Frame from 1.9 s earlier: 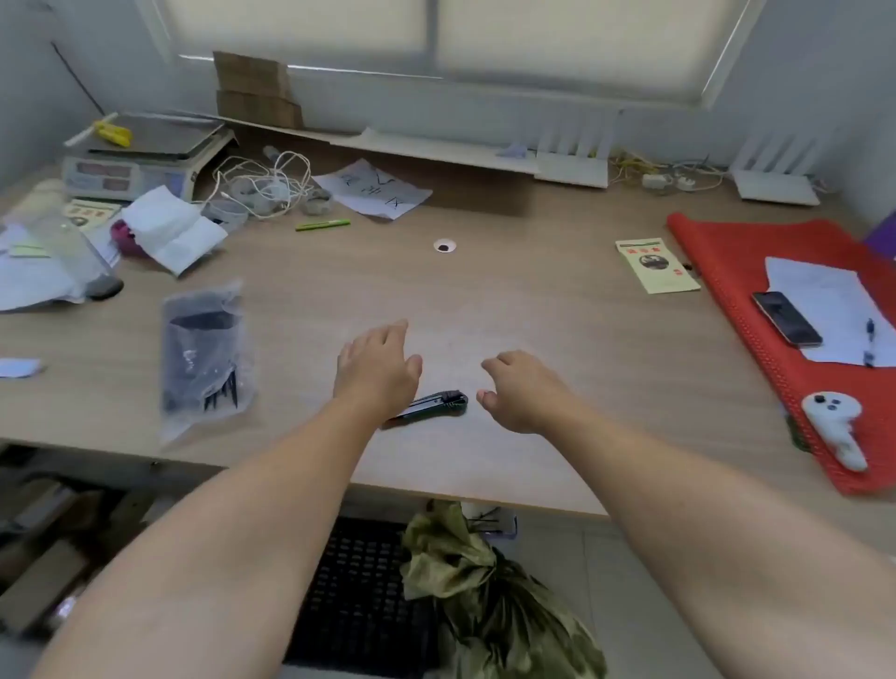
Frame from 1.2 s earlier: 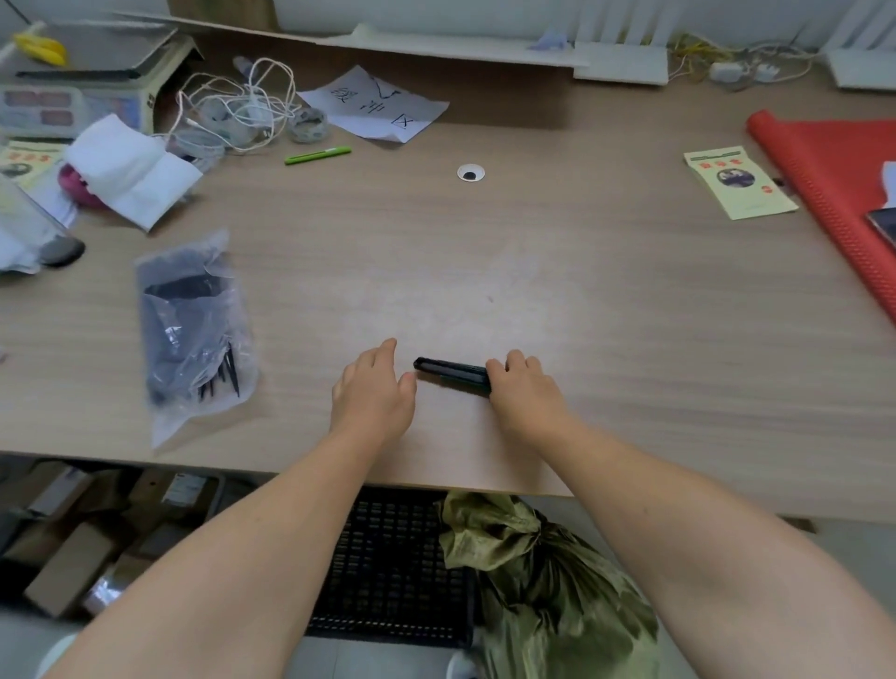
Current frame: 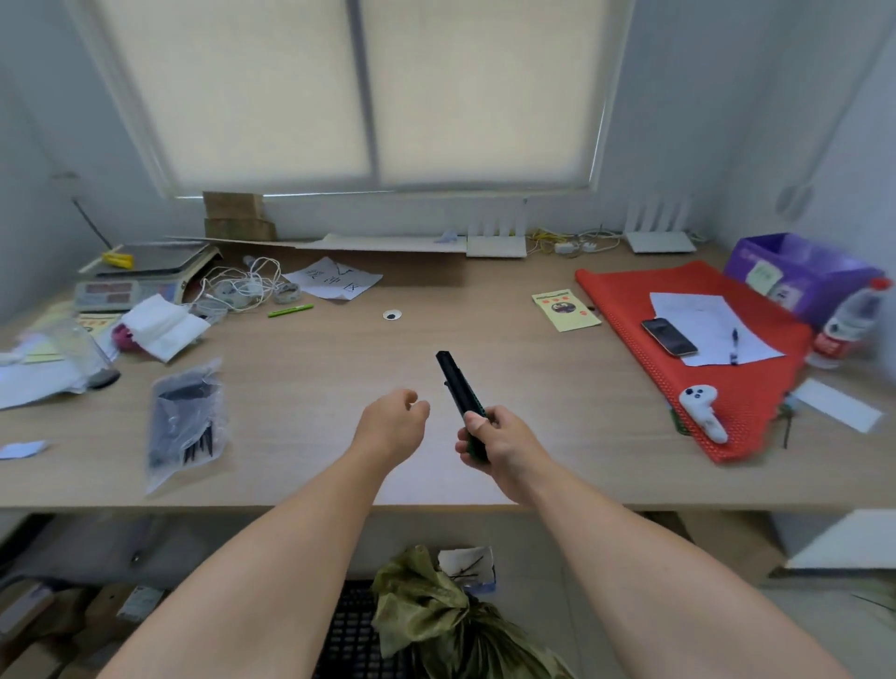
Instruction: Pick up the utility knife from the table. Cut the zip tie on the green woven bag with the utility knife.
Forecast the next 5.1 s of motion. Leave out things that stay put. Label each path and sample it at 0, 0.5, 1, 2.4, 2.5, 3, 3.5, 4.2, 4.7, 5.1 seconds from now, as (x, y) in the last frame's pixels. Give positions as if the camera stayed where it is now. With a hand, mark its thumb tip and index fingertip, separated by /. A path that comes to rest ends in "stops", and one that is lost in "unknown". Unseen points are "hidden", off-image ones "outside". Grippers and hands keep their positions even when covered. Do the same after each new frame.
black and green utility knife: (465, 403) (568, 422) (551, 426) (410, 488) (407, 499) (442, 621) (424, 639) (442, 654) (451, 658) outside
green woven bag: (455, 627) (455, 627) (455, 627) (455, 627) (455, 627) (455, 627) outside outside outside outside
black zip tie: hidden hidden hidden hidden hidden hidden hidden hidden (469, 610) (499, 635)
left hand: (420, 401)/(414, 395) (533, 434)/(512, 410) (558, 460)/(537, 407) (404, 472)/(421, 478) (400, 489)/(414, 493) (442, 631)/(441, 605) (428, 642)/(422, 625) (441, 653)/(440, 664) (453, 659)/(447, 668) outside
right hand: (468, 415)/(466, 422) (561, 433)/(543, 438) (568, 416)/(515, 415) (485, 488)/(476, 493) (485, 507)/(477, 517) (495, 616)/(493, 624) (475, 624)/(469, 624) (457, 625)/(469, 592) (468, 601)/(469, 595) (498, 626)/(495, 622)

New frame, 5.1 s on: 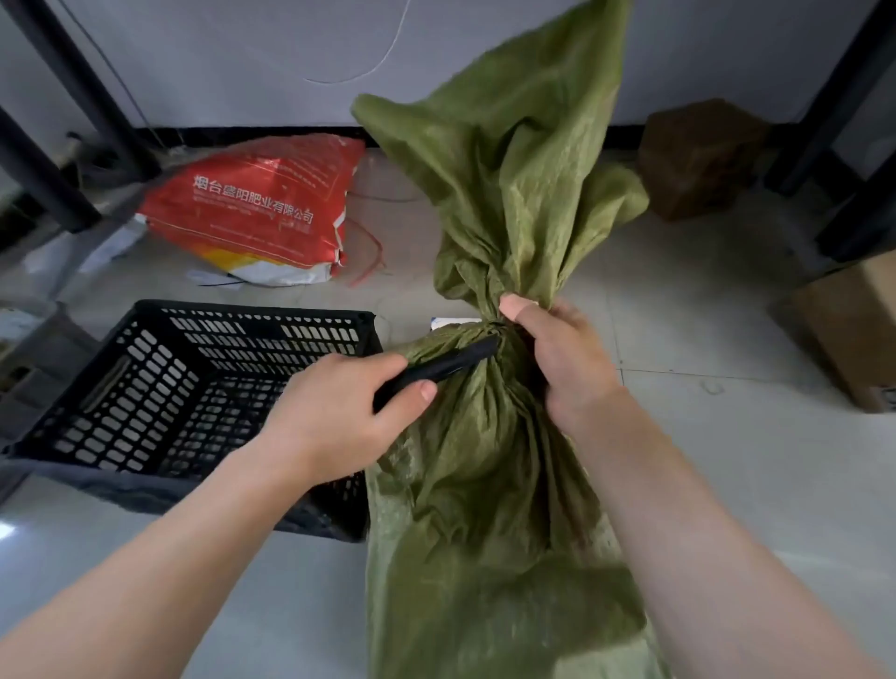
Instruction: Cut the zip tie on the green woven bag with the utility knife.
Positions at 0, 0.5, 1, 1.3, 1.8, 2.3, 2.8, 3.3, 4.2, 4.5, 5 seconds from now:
black and green utility knife: (413, 378) (428, 378) (417, 387) (412, 383) (413, 382) (425, 377) (425, 378) (430, 371) (442, 373) (455, 364) (430, 330)
green woven bag: (497, 448) (557, 444) (524, 446) (515, 447) (495, 479) hidden (461, 502) (485, 495) (512, 493) (505, 486) (469, 479)
black zip tie: (501, 325) (531, 327) (524, 328) (519, 322) (516, 323) (518, 324) (510, 316) (519, 319) (525, 322) (526, 320) hidden
left hand: (428, 383)/(389, 402) (449, 382)/(393, 412) (444, 392)/(385, 414) (434, 391)/(378, 415) (439, 382)/(374, 408) (450, 382)/(393, 413) (447, 376)/(397, 405) (459, 365)/(396, 392) (470, 365)/(407, 393) (471, 376)/(424, 395) (445, 324)/(411, 354)
right hand: (500, 304)/(494, 299) (526, 289)/(508, 287) (530, 293)/(513, 285) (530, 286)/(510, 281) (530, 286)/(514, 310) (527, 296)/(516, 313) (503, 319)/(487, 324) (513, 326)/(500, 327) (523, 325)/(501, 317) (520, 337)/(501, 323) (509, 316)/(485, 300)

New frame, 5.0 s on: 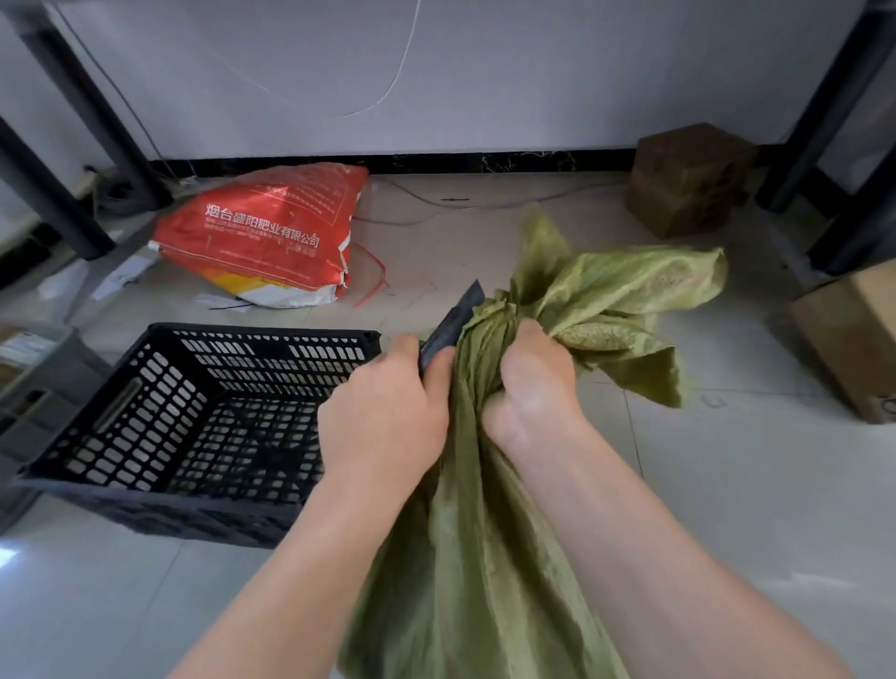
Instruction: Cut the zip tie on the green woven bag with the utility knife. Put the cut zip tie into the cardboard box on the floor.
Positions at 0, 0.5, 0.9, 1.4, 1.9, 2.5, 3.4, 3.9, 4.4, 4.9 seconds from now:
black and green utility knife: (435, 344) (416, 337) (447, 347) (421, 362) (433, 371) (485, 451) (456, 486) (454, 436) (397, 411) (417, 401)
green woven bag: (476, 469) (489, 450) (502, 458) (514, 459) (518, 482) (538, 514) (515, 575) (516, 548) stops
black zip tie: hidden hidden hidden (587, 334) (596, 322) (590, 328) (619, 340) (633, 346) (485, 338) (475, 354)
left hand: (450, 339)/(417, 368) (457, 345)/(443, 350) (494, 362)/(472, 347) (464, 369)/(452, 365) (468, 381)/(460, 374) (509, 454)/(504, 441) (477, 485)/(478, 493) (460, 443)/(466, 421) (395, 436)/(418, 391) (412, 413)/(417, 376)
right hand: (510, 331)/(487, 316) (503, 309)/(489, 312) (514, 333)/(504, 319) (550, 326)/(560, 327) (585, 320)/(586, 324) (571, 321)/(569, 322) (585, 467)/(579, 475) (633, 348)/(623, 352) (489, 336)/(473, 342) (482, 358)/(477, 360)

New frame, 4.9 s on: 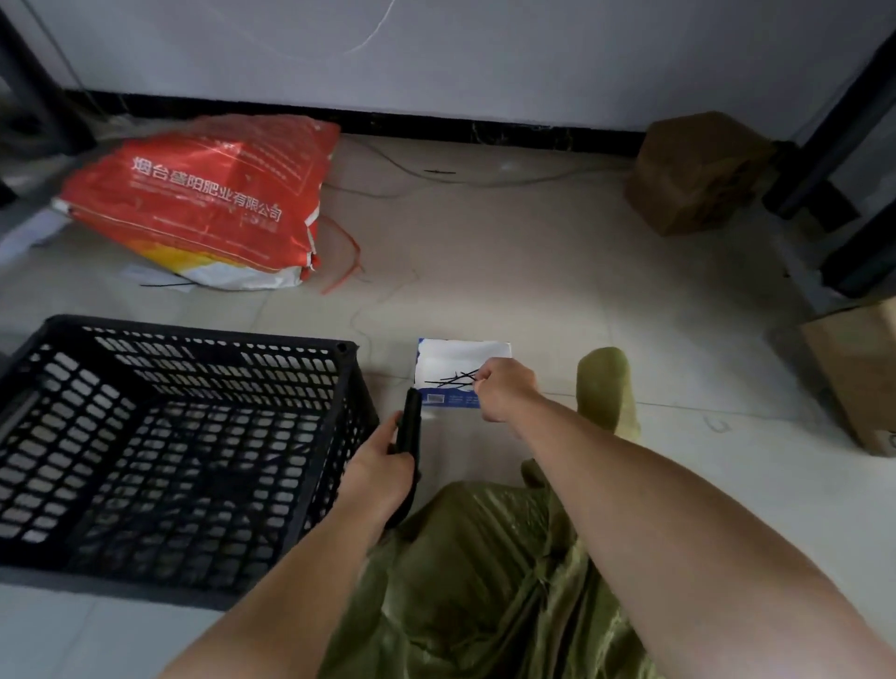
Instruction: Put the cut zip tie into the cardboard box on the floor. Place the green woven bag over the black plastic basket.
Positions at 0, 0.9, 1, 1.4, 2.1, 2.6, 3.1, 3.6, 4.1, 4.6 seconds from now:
black and green utility knife: (407, 445) (405, 470) (403, 469) (409, 465) (402, 483) (409, 474) (400, 483) stops
green woven bag: (497, 581) (497, 581) (497, 581) (497, 581) (497, 581) (497, 581) outside outside outside outside
left hand: (400, 460)/(406, 407) (417, 482)/(401, 464) (414, 482)/(398, 465) (418, 474)/(397, 459) (412, 501)/(390, 479) (418, 490)/(398, 467) (383, 546)/(374, 546) outside/(299, 671) outside outside
right hand: (483, 384)/(475, 383) (478, 377)/(475, 375) (480, 379)/(475, 378) (466, 415)/(466, 424) (460, 480)/(462, 483) (459, 457)/(458, 462) (484, 458)/(480, 466) (569, 617)/(674, 644) (582, 600)/(621, 635) outside/(674, 673)

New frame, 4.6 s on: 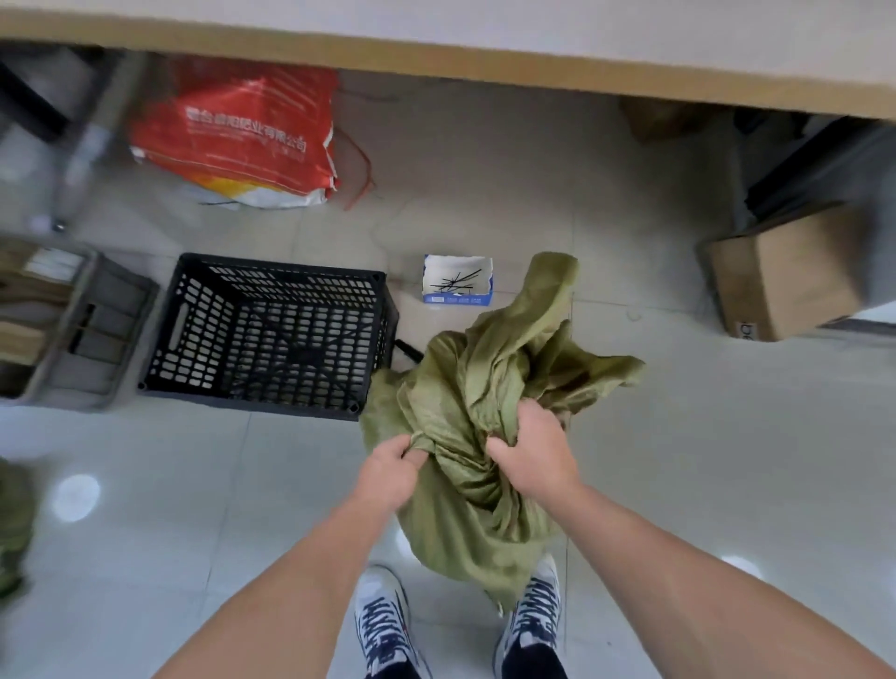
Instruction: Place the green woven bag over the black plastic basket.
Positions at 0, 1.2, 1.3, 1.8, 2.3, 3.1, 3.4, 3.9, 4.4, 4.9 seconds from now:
green woven bag: (469, 448) (327, 424) (300, 425) (145, 407) (182, 384) (203, 381) (211, 366) (212, 350) (216, 343) (203, 329)
left hand: (428, 443)/(434, 457) (197, 423)/(221, 425) (150, 428)/(180, 431) outside/(6, 431) (45, 328)/(56, 342) (91, 304)/(93, 316) (119, 277)/(140, 294) (129, 291)/(140, 311) (115, 292)/(59, 261) (89, 261)/(88, 274)
right hand: (488, 433)/(499, 417) (317, 329)/(324, 306) (269, 312)/(286, 299) (116, 284)/(155, 284) (164, 275)/(219, 294) (193, 291)/(223, 304) (226, 256)/(240, 265) (221, 319)/(281, 290) (285, 355)/(300, 300) (263, 293)/(266, 306)

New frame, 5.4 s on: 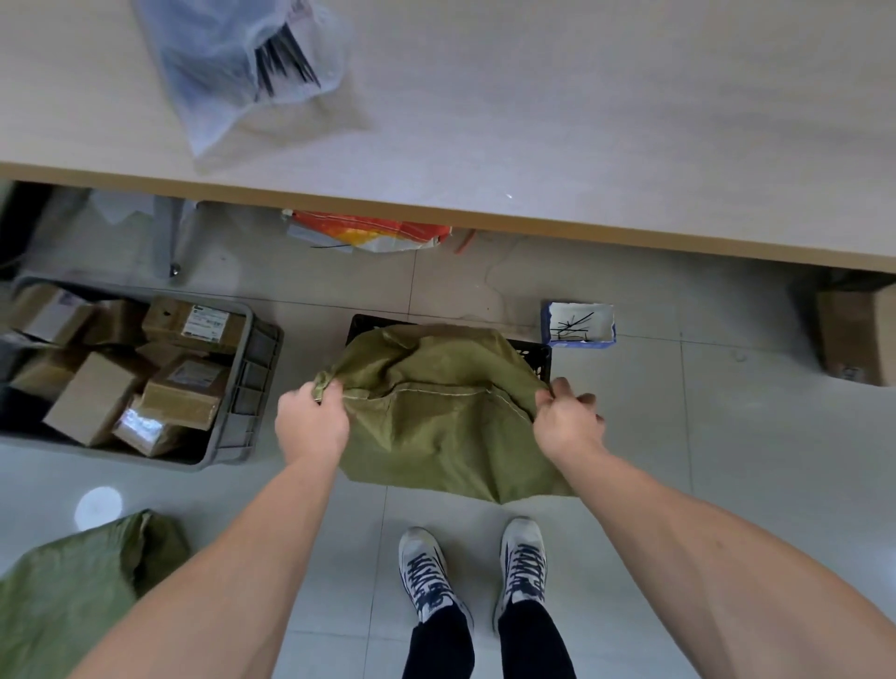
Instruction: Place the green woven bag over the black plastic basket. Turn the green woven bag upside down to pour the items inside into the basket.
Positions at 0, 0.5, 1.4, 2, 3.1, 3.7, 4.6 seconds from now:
green woven bag: (441, 413) (441, 417) (452, 421) (447, 416) (449, 422) (457, 439) (475, 440)
left hand: (328, 380)/(328, 397) (304, 383)/(313, 408) (390, 381)/(388, 364) (468, 429)/(458, 389) (442, 378)/(430, 349) (419, 387)/(413, 369) (283, 385)/(297, 373)
right hand: (548, 390)/(545, 392) (569, 448)/(572, 436) (512, 396)/(506, 387) (475, 398)/(456, 403) (482, 378)/(479, 381) (531, 400)/(512, 400) (659, 389)/(632, 400)

